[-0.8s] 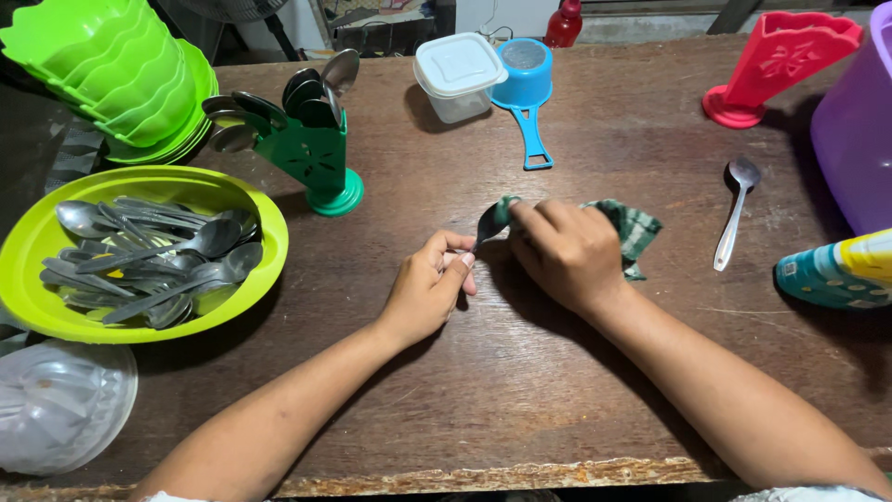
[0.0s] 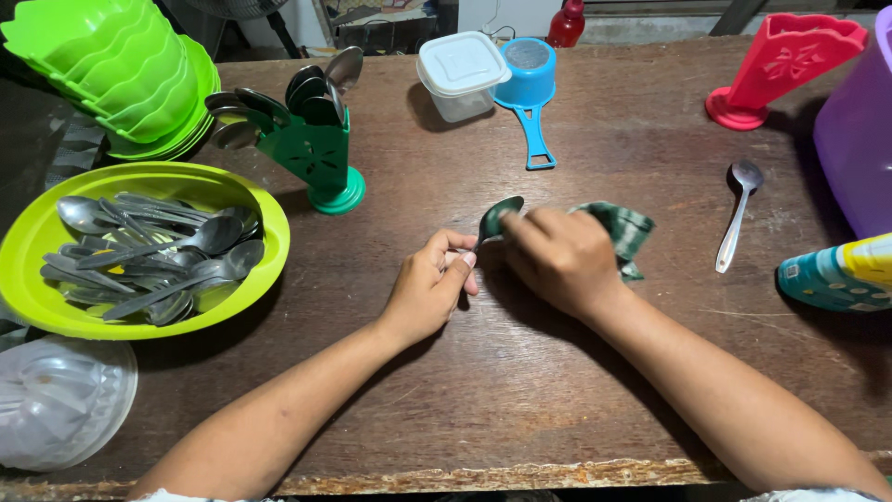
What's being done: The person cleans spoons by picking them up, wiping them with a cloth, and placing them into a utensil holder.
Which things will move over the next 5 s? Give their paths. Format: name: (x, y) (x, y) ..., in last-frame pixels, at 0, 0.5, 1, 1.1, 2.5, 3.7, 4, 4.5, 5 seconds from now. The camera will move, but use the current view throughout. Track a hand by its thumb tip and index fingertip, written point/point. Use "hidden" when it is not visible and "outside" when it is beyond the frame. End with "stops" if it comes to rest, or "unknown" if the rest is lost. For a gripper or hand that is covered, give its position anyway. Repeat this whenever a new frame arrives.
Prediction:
right hand: (506, 243)/(507, 216) (503, 257)/(496, 229) (507, 249)/(506, 218) (512, 246)/(509, 215) (520, 220)/(527, 190) (518, 231)/(522, 200) (504, 269)/(497, 236) (508, 239)/(514, 208) (519, 230)/(525, 198)

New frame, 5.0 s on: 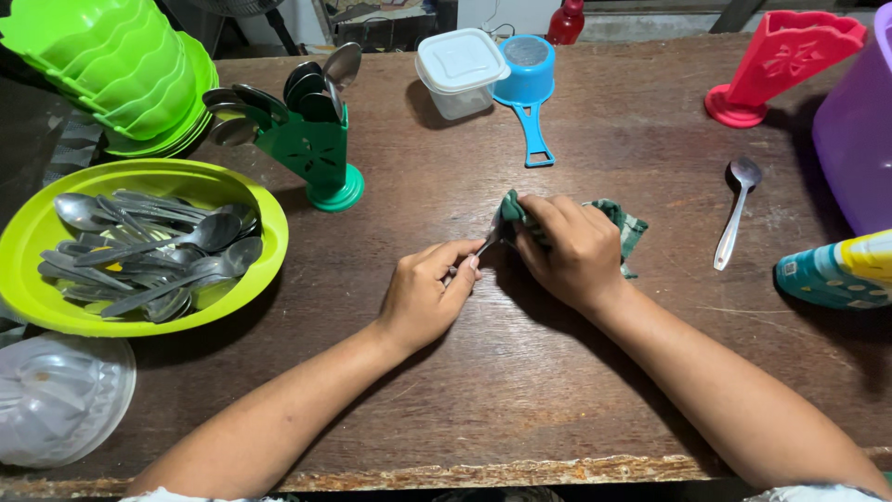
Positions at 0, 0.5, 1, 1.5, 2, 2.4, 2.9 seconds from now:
green checkered cloth: (596, 223) (601, 224) (606, 224) (601, 230) (606, 228) (606, 226) (614, 224)
right hand: (517, 229)/(524, 197) (518, 234)/(523, 202) (522, 236)/(530, 202) (511, 254)/(513, 223) (514, 264)/(516, 229) (515, 261)/(515, 230) (529, 237)/(543, 201)

